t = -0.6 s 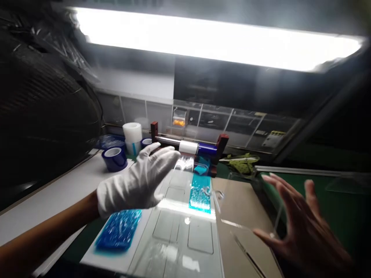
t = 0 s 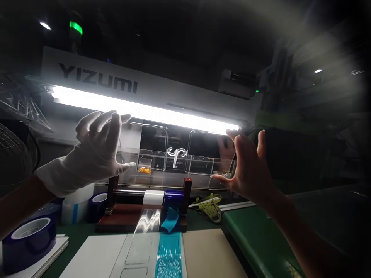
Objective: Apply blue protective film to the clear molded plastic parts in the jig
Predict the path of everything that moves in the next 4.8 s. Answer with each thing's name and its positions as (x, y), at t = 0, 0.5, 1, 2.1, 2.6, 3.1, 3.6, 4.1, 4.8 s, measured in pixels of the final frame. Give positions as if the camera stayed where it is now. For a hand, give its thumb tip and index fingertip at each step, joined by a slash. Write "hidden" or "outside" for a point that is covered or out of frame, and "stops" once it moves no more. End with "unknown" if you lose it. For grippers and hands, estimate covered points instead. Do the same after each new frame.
clear molded plastic plate: (144, 148) (157, 156) (146, 155) outside outside outside outside outside outside
clear molded plastic plate: (211, 156) (229, 160) (228, 160) outside outside outside outside outside outside
clear curly plastic sprue: (176, 154) (197, 159) (195, 160) outside outside outside outside hidden hidden
left hand: (139, 163)/(124, 117) (149, 180)/(116, 108) (141, 184)/(84, 89) outside/(110, 241) outside/(136, 271) outside outside outside outside
right hand: (212, 170)/(232, 136) (222, 168)/(247, 138) (221, 170)/(248, 136) outside/(201, 230) outside/(183, 239) outside/(201, 260) outside/(202, 267) outside/(200, 253) outside

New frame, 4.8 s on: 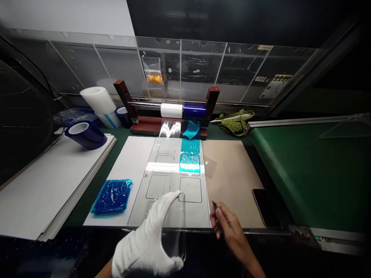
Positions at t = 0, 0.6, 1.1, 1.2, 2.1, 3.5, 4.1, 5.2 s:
clear molded plastic plate: (173, 228) (171, 256) (178, 257) (180, 256) (163, 221) (161, 188) stops
clear molded plastic plate: (205, 166) (205, 166) (205, 166) (205, 166) (205, 166) (205, 166) (203, 163) (177, 209)
metal craft knife: (218, 216) (193, 253) (195, 253) (196, 252) (232, 200) stops
left hand: (174, 258)/(175, 194) outside/(181, 216) outside/(198, 216) outside/(200, 215) (155, 201)/(186, 211) (106, 235)/(139, 227) (113, 226)/(142, 218) (180, 234)/(178, 193)
right hand: (216, 208)/(211, 217) outside/(185, 256) outside/(189, 268) outside/(189, 268) (214, 199)/(223, 183) (160, 195)/(159, 174) (195, 154)/(196, 157) (191, 200)/(186, 205)

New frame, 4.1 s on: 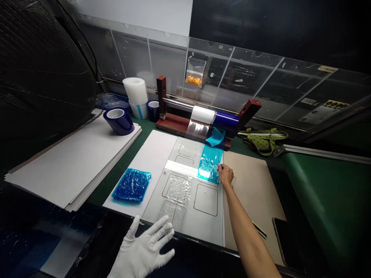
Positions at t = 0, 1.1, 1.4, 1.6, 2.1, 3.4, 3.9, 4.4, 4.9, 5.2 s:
clear molded plastic plate: (224, 175) (202, 220) (197, 219) (200, 221) (212, 226) (211, 239) (235, 245) (231, 231) (223, 225) (262, 240)
clear curly plastic sprue: hidden (216, 222) (210, 217) (213, 219) (222, 225) (269, 255) hidden hidden hidden hidden
metal craft knife: (258, 229) (258, 229) (258, 229) (258, 229) (258, 229) (258, 229) (258, 229) (258, 229) (249, 216) (288, 243)
left hand: (140, 218)/(167, 219) (209, 250)/(209, 204) (199, 239)/(197, 198) (199, 245)/(204, 199) (225, 254)/(209, 201) (233, 259)/(222, 210) (266, 257)/(260, 243) (236, 210)/(252, 226) (244, 245)/(227, 203) (283, 275)/(278, 212)
right hand: (219, 164)/(218, 167) (226, 217)/(213, 219) (216, 215)/(213, 222) (217, 218)/(213, 224) (235, 216)/(219, 221) (286, 263)/(264, 248) unknown

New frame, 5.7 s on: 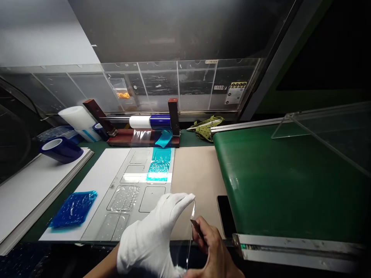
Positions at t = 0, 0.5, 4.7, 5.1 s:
clear molded plastic plate: (183, 232) (185, 233) (135, 174) (135, 174)
metal craft knife: (199, 230) (197, 231) (205, 209) (205, 209)
blue protective film strip: (160, 164) (160, 164) (162, 176) (153, 192)
left hand: (183, 277)/(193, 198) outside/(196, 195) (105, 242)/(107, 240) (125, 250)/(134, 253)
right hand: outside/(191, 240) outside/(189, 222) (156, 176)/(169, 170) (149, 218)/(162, 208)

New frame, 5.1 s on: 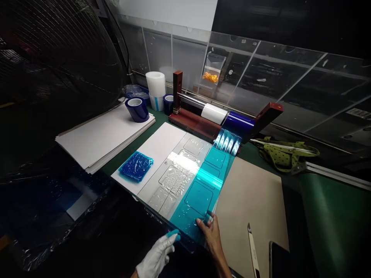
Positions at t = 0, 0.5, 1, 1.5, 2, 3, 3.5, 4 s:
clear molded plastic plate: (161, 202) (161, 202) (161, 202) (161, 202) (161, 202) (156, 198) (198, 193) (200, 196)
metal craft knife: (253, 251) (247, 249) (248, 245) (184, 204) (176, 193) (208, 234) (232, 271) (235, 275)
left hand: (174, 233)/(174, 236) (181, 232)/(176, 243) (154, 232)/(150, 242) (146, 192)/(157, 189) (148, 191)/(157, 187) (150, 195)/(156, 195) (203, 182)/(199, 183) (207, 187)/(202, 188)
right hand: (199, 219)/(207, 212) (239, 229)/(241, 227) (248, 230)/(247, 236) (175, 195)/(174, 194) (166, 186)/(166, 190) (196, 222)/(196, 222) (229, 259)/(230, 258) (235, 261)/(233, 262)

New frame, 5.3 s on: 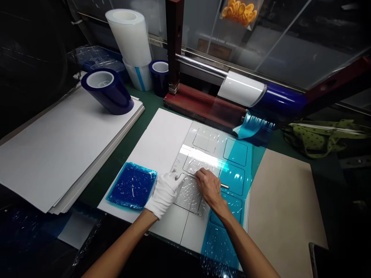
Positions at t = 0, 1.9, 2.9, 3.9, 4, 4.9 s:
clear molded plastic plate: (188, 193) (203, 185) hidden (233, 180) stops
metal craft knife: (208, 180) (246, 250) (271, 262) (240, 235) (250, 243) (282, 259)
left hand: (176, 179)/(184, 175) (207, 185)/(200, 180) unknown
right hand: (199, 176)/(199, 180) (241, 244)/(232, 243) (268, 256)/(258, 255) (227, 227)/(225, 232) (235, 232)/(232, 236) (265, 246)/(261, 244)

